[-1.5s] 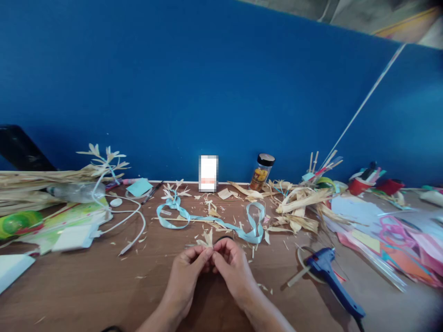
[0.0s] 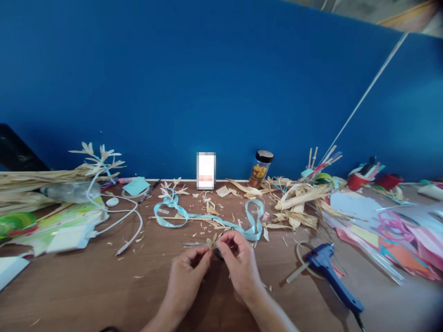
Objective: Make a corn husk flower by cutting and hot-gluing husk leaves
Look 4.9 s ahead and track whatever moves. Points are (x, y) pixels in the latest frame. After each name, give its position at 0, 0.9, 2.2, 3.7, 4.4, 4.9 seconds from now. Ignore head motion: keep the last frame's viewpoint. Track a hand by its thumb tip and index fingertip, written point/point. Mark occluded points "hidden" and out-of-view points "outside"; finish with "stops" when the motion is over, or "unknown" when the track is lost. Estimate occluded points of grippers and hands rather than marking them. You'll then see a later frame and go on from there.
left hand: (213, 252)/(214, 254) (208, 249)/(209, 250) (206, 250)/(208, 248) (208, 248)/(209, 250) (199, 244)/(210, 246) (203, 245)/(207, 247)
right hand: (221, 242)/(220, 244) (218, 248)/(215, 244) (212, 255)/(209, 255) (217, 248)/(218, 240) (216, 247)/(216, 248) (216, 248)/(215, 250)

